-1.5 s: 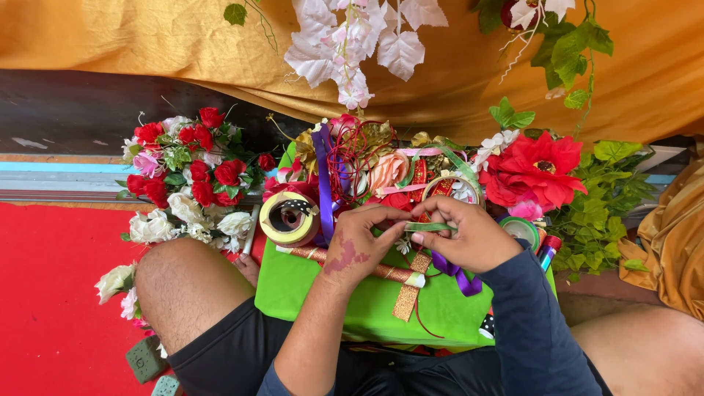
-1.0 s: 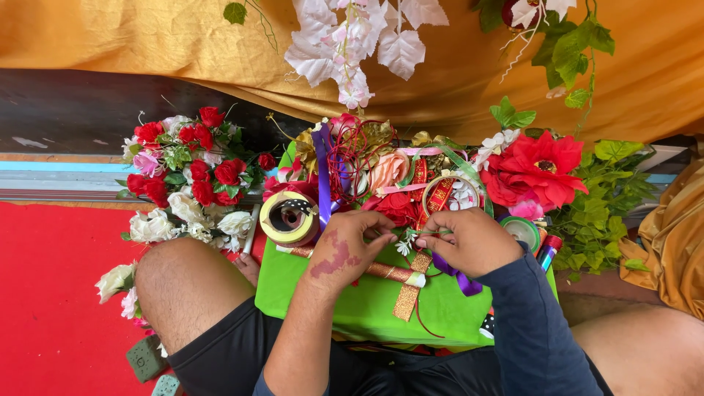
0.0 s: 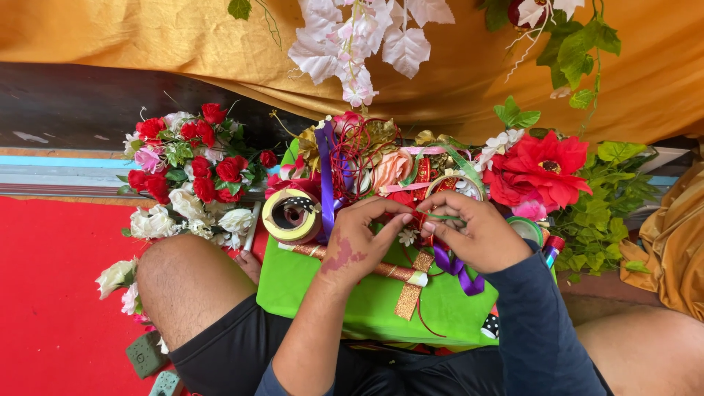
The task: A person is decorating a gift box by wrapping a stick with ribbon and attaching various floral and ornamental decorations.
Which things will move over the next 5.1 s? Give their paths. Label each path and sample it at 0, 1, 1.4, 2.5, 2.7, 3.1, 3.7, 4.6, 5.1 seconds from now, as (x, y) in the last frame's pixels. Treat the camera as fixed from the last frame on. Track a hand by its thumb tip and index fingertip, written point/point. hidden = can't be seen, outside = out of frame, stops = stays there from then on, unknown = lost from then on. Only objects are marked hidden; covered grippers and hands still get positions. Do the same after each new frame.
sheer green ribbon: (438, 218) (445, 197) (462, 198) hidden hidden (418, 204) hidden hidden hidden
small white flower sprig: (407, 235) (417, 228) (408, 220) (414, 219) (419, 222) (409, 218) (411, 215) (419, 224) (421, 223)
left hand: (407, 217)/(412, 212) (424, 233)/(426, 220) (415, 224)/(419, 220) (417, 223)/(414, 215) (418, 223)/(416, 217) (410, 214)/(413, 209) (412, 214)/(413, 209) (421, 235)/(414, 205) (414, 226)/(410, 210)
right hand: (426, 224)/(416, 210) (446, 219)/(437, 222) (453, 212)/(442, 202) (423, 212)/(427, 217) (426, 207)/(430, 211) (429, 211)/(424, 205) (424, 213)/(422, 217) (425, 200)/(421, 210) (429, 199)/(427, 212)

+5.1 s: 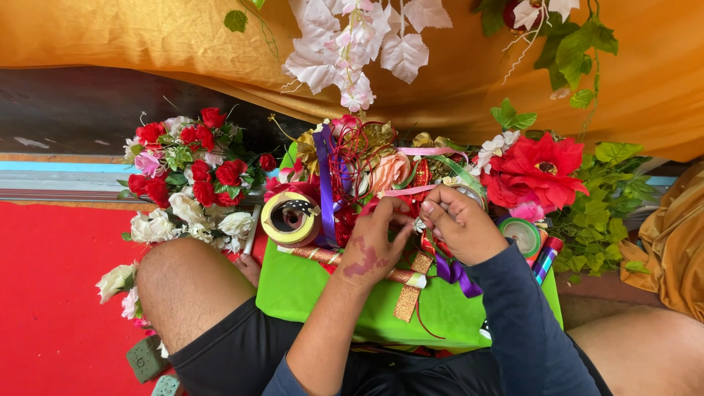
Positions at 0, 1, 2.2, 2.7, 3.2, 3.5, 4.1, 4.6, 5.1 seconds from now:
sheer green ribbon: hidden (427, 225) (362, 213) (397, 263) (398, 279) (393, 277) (393, 280) (392, 274) (400, 225)
cream-handled thread snips: hidden hidden hidden hidden hidden hidden (597, 217) (593, 172) (450, 194)
small white flower sprig: (419, 224) hidden (408, 243) stops
left hand: (412, 228)/(408, 212) (415, 233)/(420, 209) (315, 210)/(286, 203) (359, 237)/(331, 212) (398, 245)/(385, 240) (404, 244)/(397, 237) (409, 231)/(407, 226) (411, 225)/(408, 209) (403, 221)/(408, 217)
right hand: (426, 201)/(425, 214) (429, 204)/(421, 212) (449, 229)/(434, 223) (534, 251)/(527, 230) (543, 221)/(550, 220) (549, 219)/(548, 214) (650, 231)/(639, 215) (616, 219)/(605, 184) (461, 224)/(446, 210)

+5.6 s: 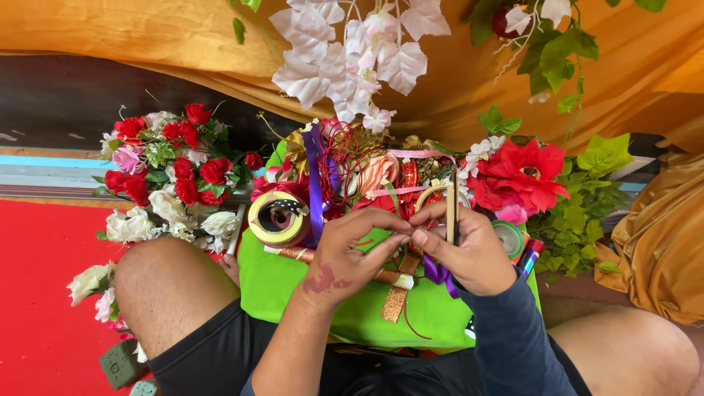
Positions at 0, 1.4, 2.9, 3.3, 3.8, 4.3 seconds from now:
sheer green ribbon: (403, 229) (413, 227) (414, 221) (392, 207) (386, 247) (386, 252)
cream-handled thread snips: (452, 207) (459, 210) (449, 213) (441, 191) (426, 188) (430, 192)
left hand: (404, 235)/(411, 228) (418, 238)/(418, 228) (409, 225)/(412, 217) (388, 208)/(389, 202) (376, 201)/(380, 196) (372, 200)/(373, 193)
right hand: (418, 230)/(414, 216) (418, 225)/(423, 225) (418, 219)/(419, 219) (445, 214)/(436, 189) (448, 208)/(434, 215) (444, 215)/(443, 200)

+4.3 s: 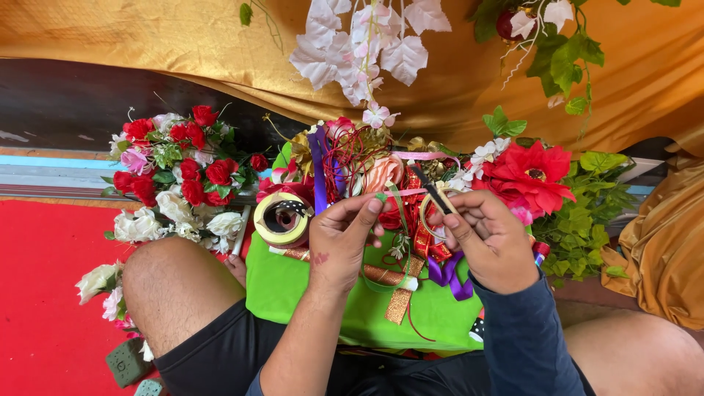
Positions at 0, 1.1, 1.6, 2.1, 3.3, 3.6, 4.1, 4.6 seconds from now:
sheer green ribbon: (391, 253) (391, 254) (391, 253) (393, 253) (397, 209) (399, 210) (391, 217) (398, 216)
cream-handled thread snips: (435, 194) (432, 209) (432, 209) (426, 211) (427, 218) (429, 218) (612, 169) (519, 183)
left hand: (377, 201)/(378, 194) (381, 202)/(382, 194) (386, 203)/(385, 196) (390, 204)/(390, 204) (400, 210)/(400, 219) (401, 210)/(403, 218) (376, 210)/(377, 211) (390, 212)/(392, 214)
right hand: (449, 216)/(448, 201) (448, 213)/(447, 212) (444, 212)/(444, 212) (432, 215)/(434, 211) (428, 223)/(427, 213) (434, 225)/(432, 213) (612, 187)/(604, 182) (525, 195)/(514, 185)

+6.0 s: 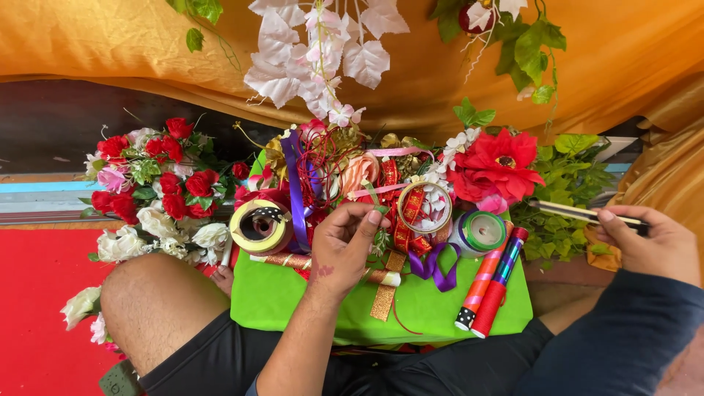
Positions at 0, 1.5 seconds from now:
right hand: (599, 210)/(604, 211) (560, 176)/(560, 182)

